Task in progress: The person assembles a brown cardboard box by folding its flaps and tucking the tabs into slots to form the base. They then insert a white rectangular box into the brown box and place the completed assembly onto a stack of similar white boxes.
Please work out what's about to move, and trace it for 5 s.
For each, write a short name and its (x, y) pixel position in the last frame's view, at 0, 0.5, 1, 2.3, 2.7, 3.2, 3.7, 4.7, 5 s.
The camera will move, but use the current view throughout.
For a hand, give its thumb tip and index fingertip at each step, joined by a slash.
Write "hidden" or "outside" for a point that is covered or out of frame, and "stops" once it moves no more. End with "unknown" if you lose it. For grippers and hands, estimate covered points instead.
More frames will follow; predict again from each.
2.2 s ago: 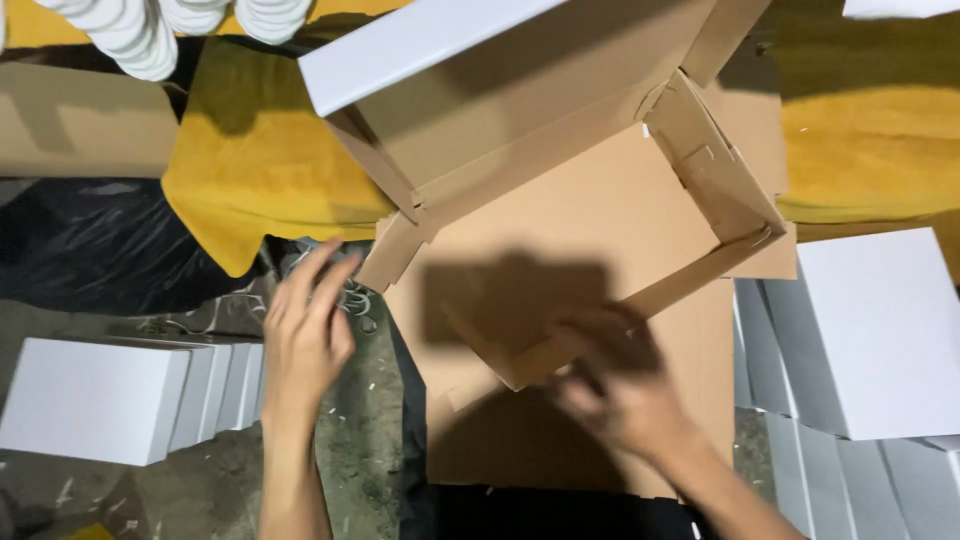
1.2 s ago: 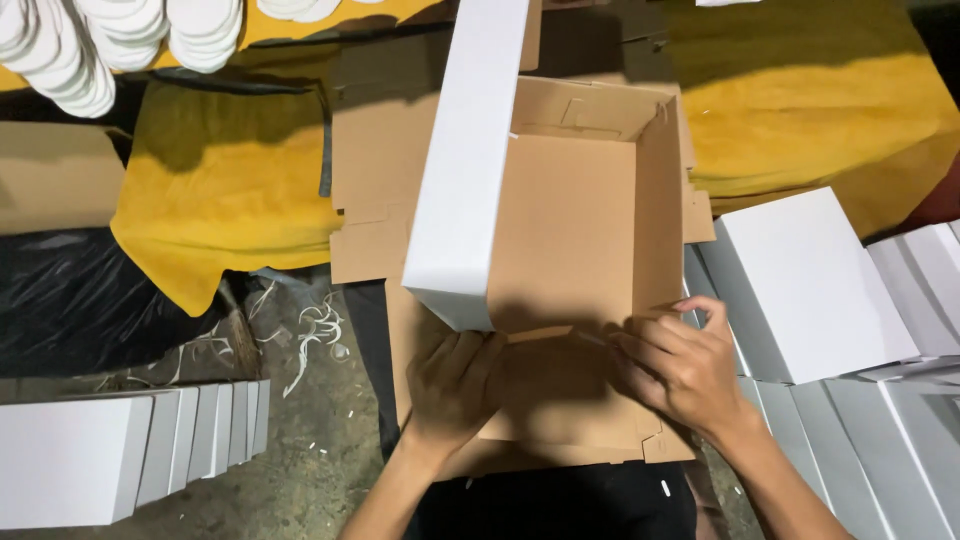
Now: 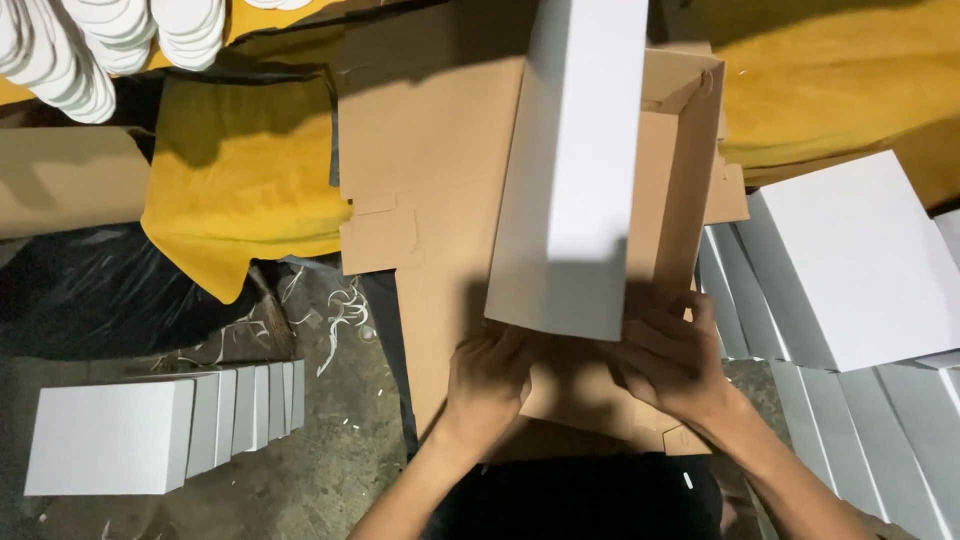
white shoebox with brown interior: (600, 210) (602, 201) (504, 224) (507, 189) (490, 199) (479, 210) (476, 217) (605, 228) (620, 215)
left hand: (515, 346)/(538, 342) (535, 361)/(561, 344) (532, 374)/(550, 354) (496, 352)/(485, 345) (583, 314)/(595, 298) (587, 322)/(604, 320) (563, 357)/(563, 357) (480, 347)/(496, 348) (463, 239)/(421, 192)
right hand: (617, 348)/(603, 345) (632, 355)/(625, 352) (647, 342)/(676, 305) (633, 318)/(642, 298) (624, 315)/(639, 300) (629, 320)/(638, 316) (575, 364)/(588, 348) (534, 340)/(514, 346) (491, 210)/(497, 210)

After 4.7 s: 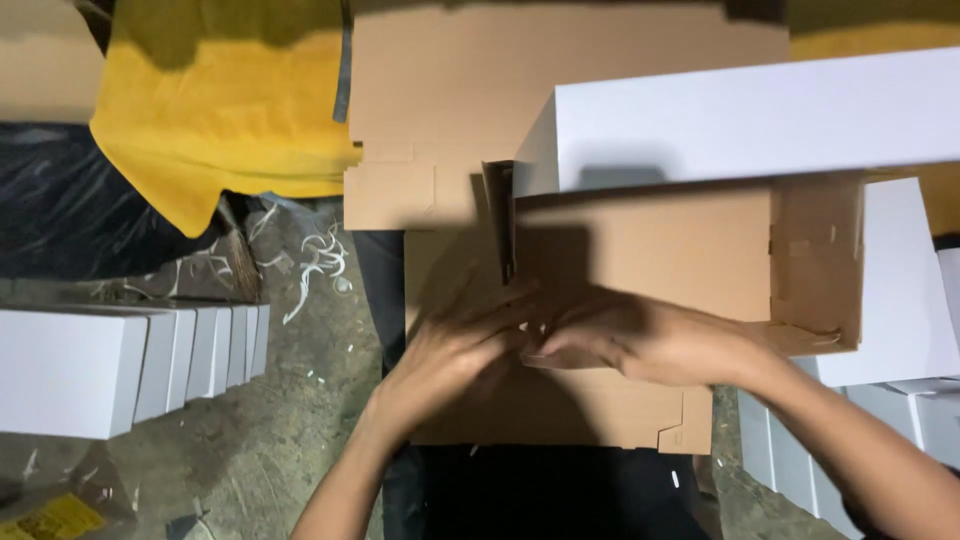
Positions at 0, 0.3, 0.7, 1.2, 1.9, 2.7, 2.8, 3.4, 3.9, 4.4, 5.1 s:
white shoebox with brown interior: (675, 233) (692, 219) (697, 209) (696, 219) (633, 166) (606, 287) (598, 295) (603, 274) (649, 206) (631, 189) (632, 193)
left hand: (510, 343)/(527, 344) (506, 219)/(465, 156) (527, 203)/(514, 178) (508, 206)/(518, 160) (490, 281)/(488, 270) (391, 305)/(353, 251) (399, 279)/(388, 221) (447, 311)/(427, 277) (478, 261)/(442, 243) (470, 123)/(455, 103) (458, 95)/(446, 42)
right hand: (574, 344)/(549, 346) (548, 190)/(547, 190) (538, 178)/(547, 182) (524, 183)/(532, 187) (481, 222)/(493, 221) (791, 388)/(771, 355) (774, 361)/(761, 319) (790, 373)/(795, 332) (818, 242)/(829, 209) (812, 99)/(791, 76) (822, 102)/(782, 91)

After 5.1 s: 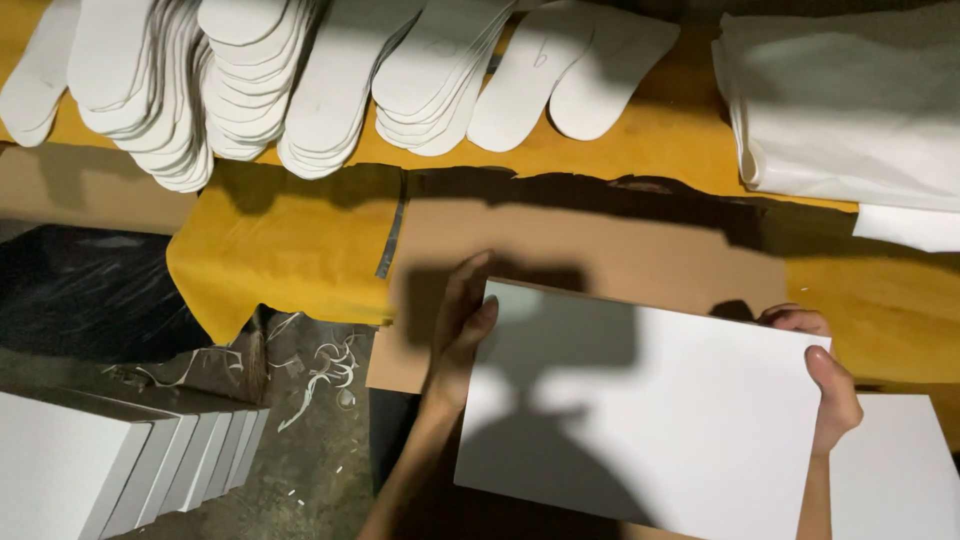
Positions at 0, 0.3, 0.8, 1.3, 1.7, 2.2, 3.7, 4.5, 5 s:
white shoebox with brown interior: (642, 413) (642, 408) (643, 406) (641, 404) (637, 400) (507, 488) outside outside outside
left hand: (493, 306)/(488, 257) (496, 296)/(497, 243) (497, 308)/(478, 260) (494, 300)/(485, 275) (492, 301)/(490, 282) outside/(369, 510) outside outside outside
right hand: (816, 358)/(780, 335) (799, 339)/(764, 306) (801, 353)/(760, 323) (796, 342)/(758, 324) (805, 332)/(759, 308) (652, 486)/(632, 411) (554, 447)/(553, 432) stops

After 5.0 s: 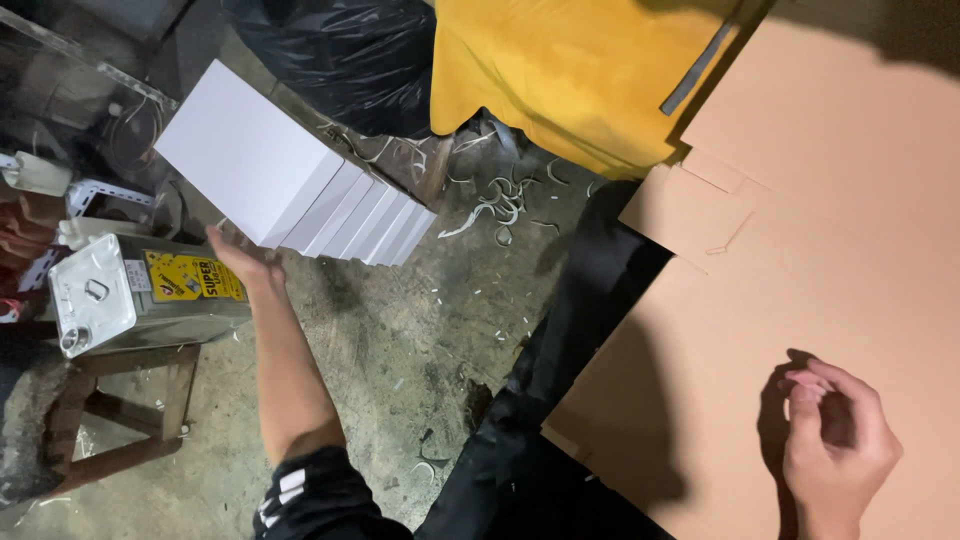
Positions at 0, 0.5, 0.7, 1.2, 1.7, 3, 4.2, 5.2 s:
flat die-cut cardboard box blank: (833, 262) (833, 262) (806, 282) (804, 259) (787, 280) (770, 289) (759, 286) (772, 284)
left hand: (205, 231)/(216, 234) outside/(725, 509) (670, 532)/(702, 509) (722, 455)/(764, 410) (705, 528)/(691, 524) (689, 422)/(686, 358) (578, 490)/(589, 472) (577, 496)/(619, 483)
right hand: (810, 383)/(816, 367) (761, 505)/(759, 485) outside/(738, 522) (801, 490)/(814, 484) outside outside outside outside

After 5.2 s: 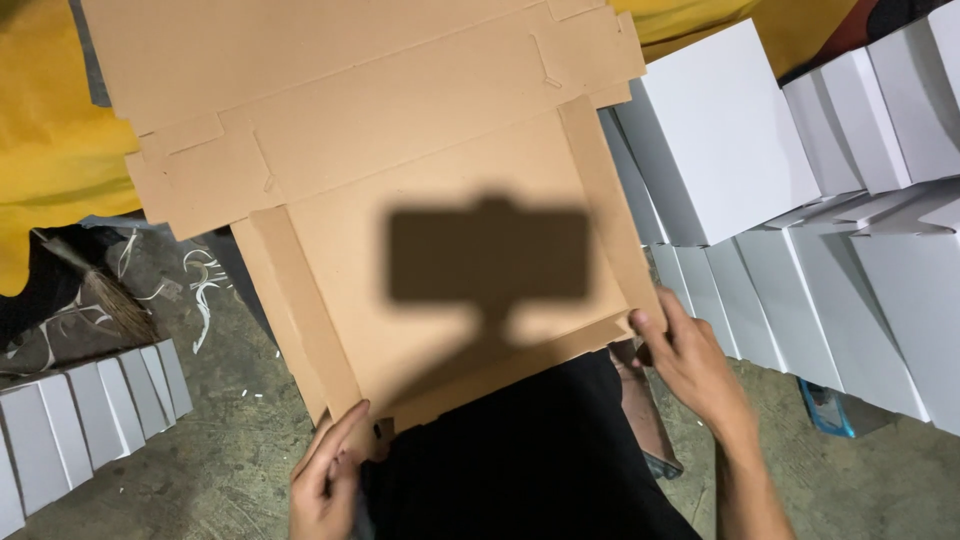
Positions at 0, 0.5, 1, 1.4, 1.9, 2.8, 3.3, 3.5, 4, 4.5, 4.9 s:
flat die-cut cardboard box blank: (408, 143) (392, 125) (403, 130) (408, 130) (407, 122) (404, 116) (401, 117) (406, 121) (408, 124) (394, 125) (380, 120)
left hand: (351, 451)/(369, 407) (301, 425)/(291, 419) (390, 380)/(403, 372) (391, 375)/(406, 328) (413, 366)/(349, 347) (390, 348)/(401, 336) (385, 347)/(396, 334) (379, 354)/(391, 338) (383, 372)/(393, 344) (201, 226)/(146, 223) (345, 203)/(329, 165)
right hand: (639, 316)/(635, 294) (650, 334)/(632, 320) (558, 312)/(549, 310) (548, 315)/(550, 319) (554, 319)/(565, 287) (550, 294)/(531, 289) (534, 300)/(527, 294) (535, 296)/(529, 294) (540, 304)/(528, 293) (587, 78)/(606, 67) (477, 146)/(482, 103)

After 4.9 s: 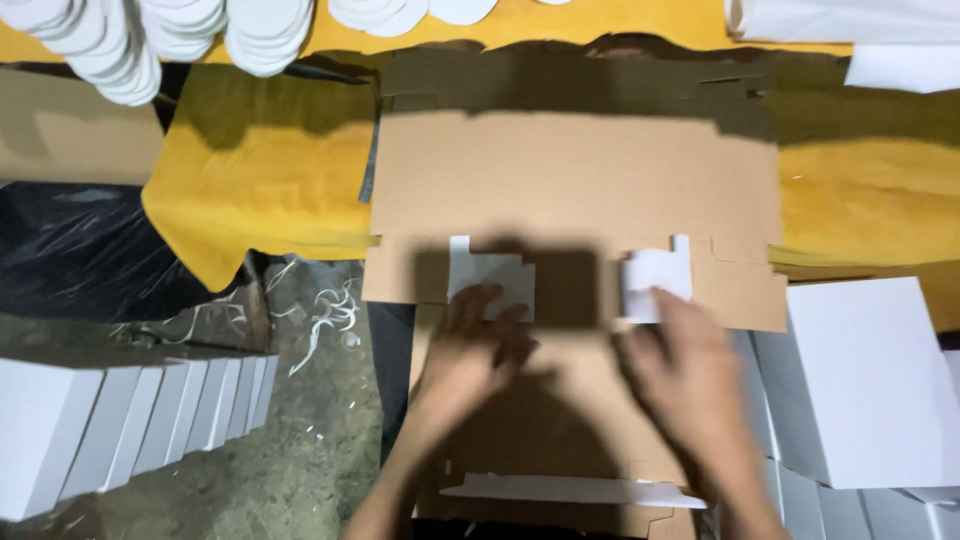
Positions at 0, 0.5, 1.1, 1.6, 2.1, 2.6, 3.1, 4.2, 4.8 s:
flat die-cut cardboard box blank: (570, 285) (566, 279) (577, 280) (569, 288) (567, 303) (555, 303) (645, 334) (619, 317) (628, 304)
left hand: (516, 335)/(516, 303) (399, 197)/(378, 191) (523, 217)/(531, 197) (478, 101)/(477, 94) (496, 97)/(492, 107) (351, 159)/(363, 158) (449, 416)/(451, 406) (449, 182)/(449, 162) (367, 353)/(381, 335)
right hand: (646, 334)/(658, 300) (705, 217)/(769, 198) (720, 223)/(805, 182) (710, 98)/(749, 58) (610, 110)/(628, 131) (823, 88)/(798, 88) (560, 198)/(556, 159) (850, 162)/(857, 141) (720, 435)/(739, 460)

